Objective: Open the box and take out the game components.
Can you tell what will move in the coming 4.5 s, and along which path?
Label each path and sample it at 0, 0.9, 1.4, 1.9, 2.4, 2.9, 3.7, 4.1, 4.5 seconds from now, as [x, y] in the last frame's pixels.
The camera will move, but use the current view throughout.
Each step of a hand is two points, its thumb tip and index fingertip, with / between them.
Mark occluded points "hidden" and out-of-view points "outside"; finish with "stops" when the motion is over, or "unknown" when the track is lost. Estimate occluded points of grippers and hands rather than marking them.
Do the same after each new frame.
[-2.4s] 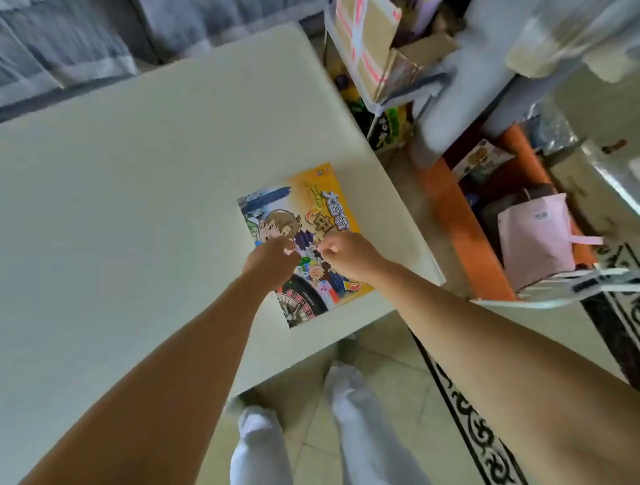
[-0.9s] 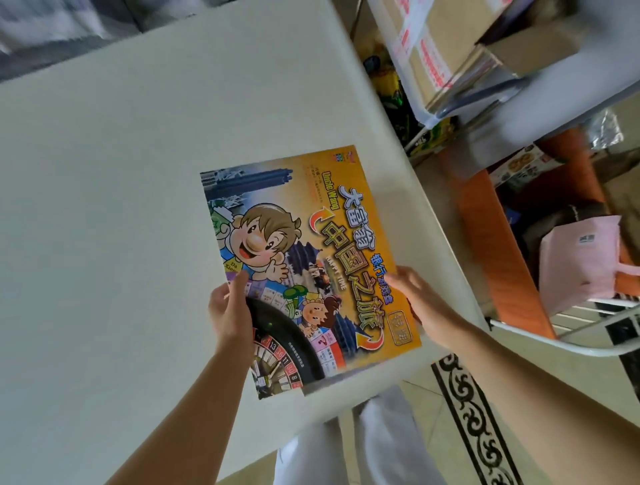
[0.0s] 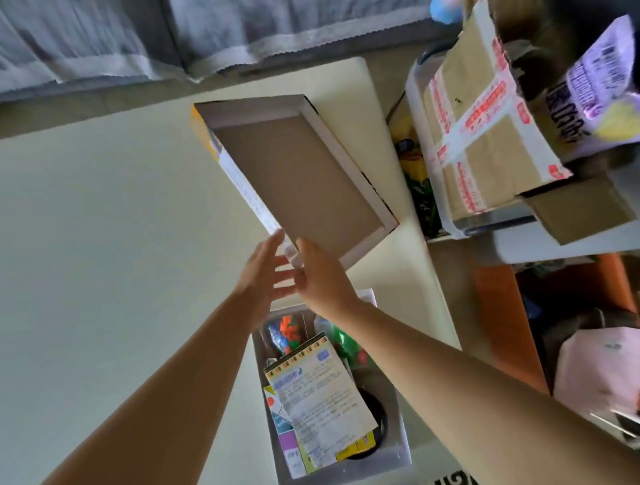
yellow illustrated box lid: [296, 180] [326, 164] stops
white box base with plastic tray: [332, 388] [332, 388] [350, 359] [361, 330] stops
printed instruction sheet: [320, 400] [320, 400] [320, 400] [360, 355] [380, 356] [279, 319] [229, 245] stops
folded colorful game board: [305, 430] [305, 430] [305, 430] [358, 390] [362, 405] [172, 386] [212, 366] [235, 345] [248, 337]
left hand: [286, 233]/[295, 243] [256, 316]/[246, 308] [300, 380]/[304, 371] [315, 350]/[303, 338] [326, 357]/[308, 331] [172, 389]/[166, 364] [219, 387]/[217, 378] [243, 374]/[231, 332] [256, 359]/[253, 328]
right hand: [287, 262]/[289, 248] [384, 309]/[389, 299] [396, 331]/[394, 318] [364, 335]/[390, 321] [389, 348]/[387, 333] [306, 302]/[298, 301] [256, 350]/[261, 334] [266, 338]/[275, 325] [322, 323]/[325, 307]

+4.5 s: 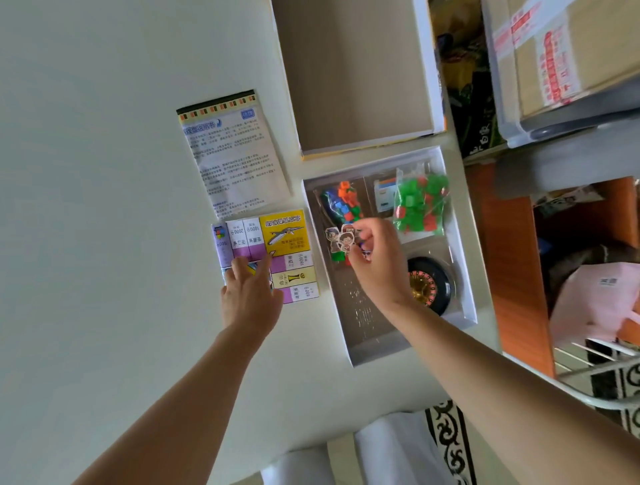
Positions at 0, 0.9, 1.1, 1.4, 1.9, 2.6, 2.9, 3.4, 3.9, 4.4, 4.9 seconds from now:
character pawn with green base: [335, 245] [329, 255] [319, 257] [327, 254] [340, 250] [183, 443] outside outside outside outside outside
character pawn with blue base: [364, 250] [399, 242] [378, 231] [367, 233] [413, 236] [242, 403] outside outside outside outside outside
character pawn with orange base: [349, 235] [349, 235] [349, 235] [352, 248] [391, 231] [242, 372] outside outside outside outside outside
character pawn with red base: [346, 246] [346, 246] [346, 246] [353, 263] [353, 250] [202, 359] outside outside outside outside outside
left hand: [273, 286]/[266, 253] [331, 255]/[335, 248] [329, 255]/[332, 253] [349, 254]/[347, 255] [350, 246]/[350, 246] [184, 381]/[186, 390] outside outside outside outside outside
right hand: [353, 244]/[356, 225] [389, 235]/[387, 236] [362, 232]/[362, 222] [348, 237]/[356, 232] [395, 223]/[392, 222] [205, 364]/[211, 382] outside outside outside outside outside

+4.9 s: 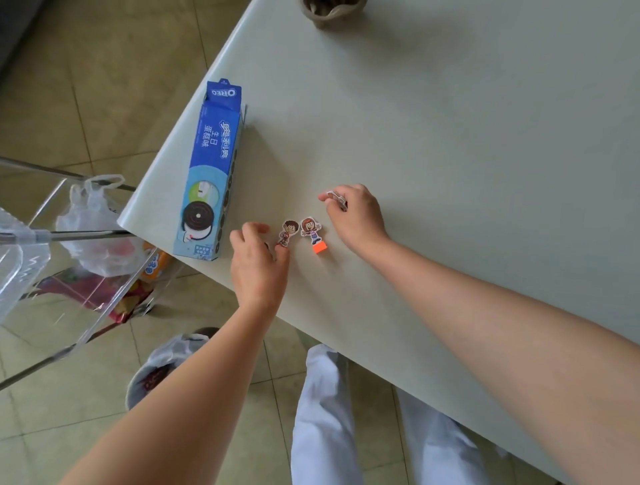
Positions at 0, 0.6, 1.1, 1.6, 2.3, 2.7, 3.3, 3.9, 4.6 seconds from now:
character pawn with green base: [267, 247] [274, 190] [290, 205] hidden hidden hidden hidden hidden hidden
character pawn with blue base: [338, 200] [311, 205] [326, 206] hidden hidden hidden hidden hidden hidden
left hand: [277, 242]/[264, 228] [291, 220]/[281, 182] [397, 276]/[413, 241] [539, 393]/[528, 356] outside outside outside outside outside
right hand: [331, 200]/[322, 197] [329, 228]/[320, 202] [453, 295]/[455, 264] [585, 413]/[570, 384] outside outside outside outside outside

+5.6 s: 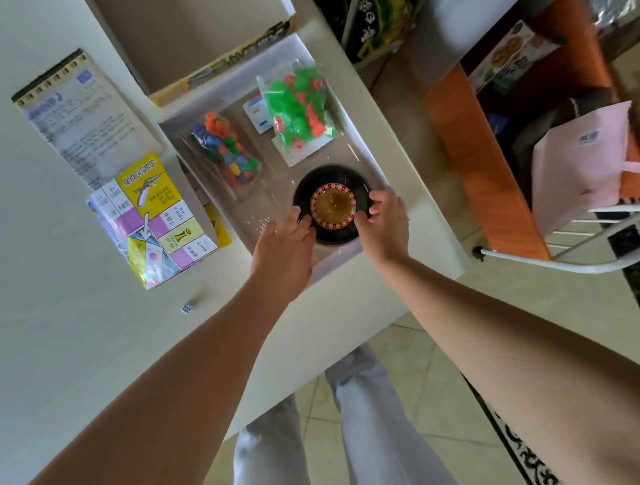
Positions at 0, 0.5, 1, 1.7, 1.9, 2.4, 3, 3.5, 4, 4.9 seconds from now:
black roulette wheel: [333, 205] [334, 205] [329, 208] [240, 321] [233, 322] [227, 323] [230, 317] stops
small gold coin-like disc: hidden hidden hidden [345, 193] [345, 193] [345, 193] [351, 186] [336, 217] [328, 221] [155, 324]
left hand: [308, 255]/[312, 219] [304, 254]/[313, 218] [286, 262]/[286, 206] [182, 361]/[181, 340] [193, 358]/[192, 332] [186, 346]/[194, 329] [287, 256]/[296, 221] [294, 245]/[301, 215] [294, 251]/[301, 216] [161, 317]/[158, 324]
right hand: [358, 212]/[370, 196] [367, 194]/[371, 193] [365, 203]/[368, 194] [264, 308]/[267, 294] [258, 307]/[264, 295] [251, 306]/[251, 312] [362, 199]/[353, 183] [342, 209]/[345, 185] [334, 223]/[332, 213] [216, 290]/[209, 290]

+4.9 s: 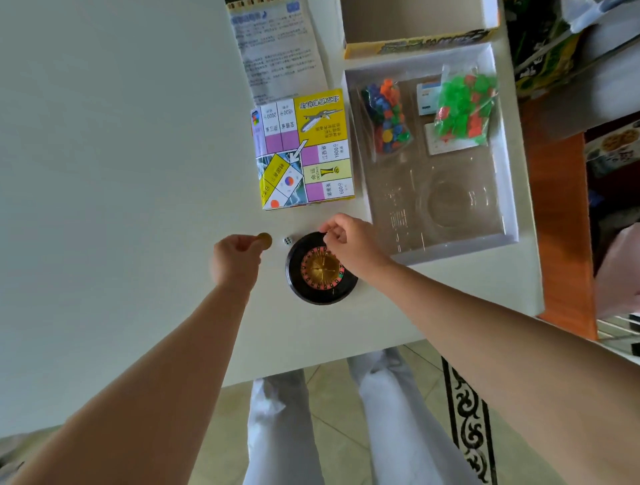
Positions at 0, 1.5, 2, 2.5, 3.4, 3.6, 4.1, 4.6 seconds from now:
bag of multicolored pieces: [386, 116] [383, 110] [382, 117] [385, 125] [390, 136] [395, 133] [374, 193] [351, 317]
bag of green and red pieces: [465, 105] [465, 105] [465, 105] [465, 105] [448, 114] [452, 109] [413, 210] [400, 319]
left hand: [268, 237]/[264, 242] [361, 153]/[354, 115] [364, 142]/[360, 111] [411, 105]/[379, 113] [421, 118]/[386, 122] [421, 121]/[405, 117] [394, 173]/[396, 189] [371, 297]/[355, 304]
right hand: [329, 233]/[321, 231] [388, 134]/[402, 104] [377, 125]/[395, 110] [433, 112]/[425, 94] [444, 127]/[466, 91] [443, 122]/[463, 98] [418, 210]/[423, 156] [401, 320]/[407, 311]

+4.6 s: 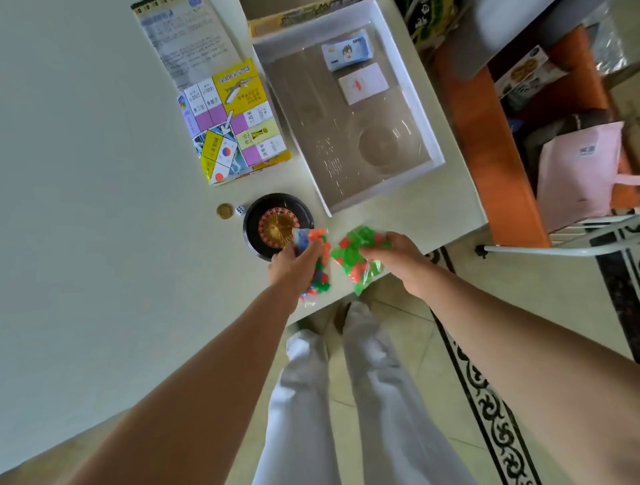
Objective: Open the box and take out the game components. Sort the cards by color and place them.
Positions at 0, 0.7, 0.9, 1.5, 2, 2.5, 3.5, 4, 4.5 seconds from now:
bag of multicolored pieces: [313, 260] [349, 254] stops
bag of green and red pieces: [360, 255] [384, 233] [381, 230] [386, 235] stops
stack of white cards: [363, 83] [363, 83] [363, 83] [363, 83] [363, 83] [362, 79] [364, 80] [365, 80] [343, 67]
left hand: [321, 231]/[314, 249] [338, 259]/[322, 238] [346, 274]/[341, 246] [331, 154]/[336, 141] [343, 110]/[343, 87] [345, 110]/[343, 87] [342, 111]/[341, 86] [343, 107]/[344, 89] [338, 73]/[335, 70]
right hand: [358, 251]/[364, 245] [395, 236]/[400, 217] [376, 246]/[373, 229] [374, 123]/[366, 114] [373, 91]/[358, 64] [361, 85]/[359, 66] [370, 87]/[362, 72] [371, 84]/[362, 72] [364, 70]/[356, 63]

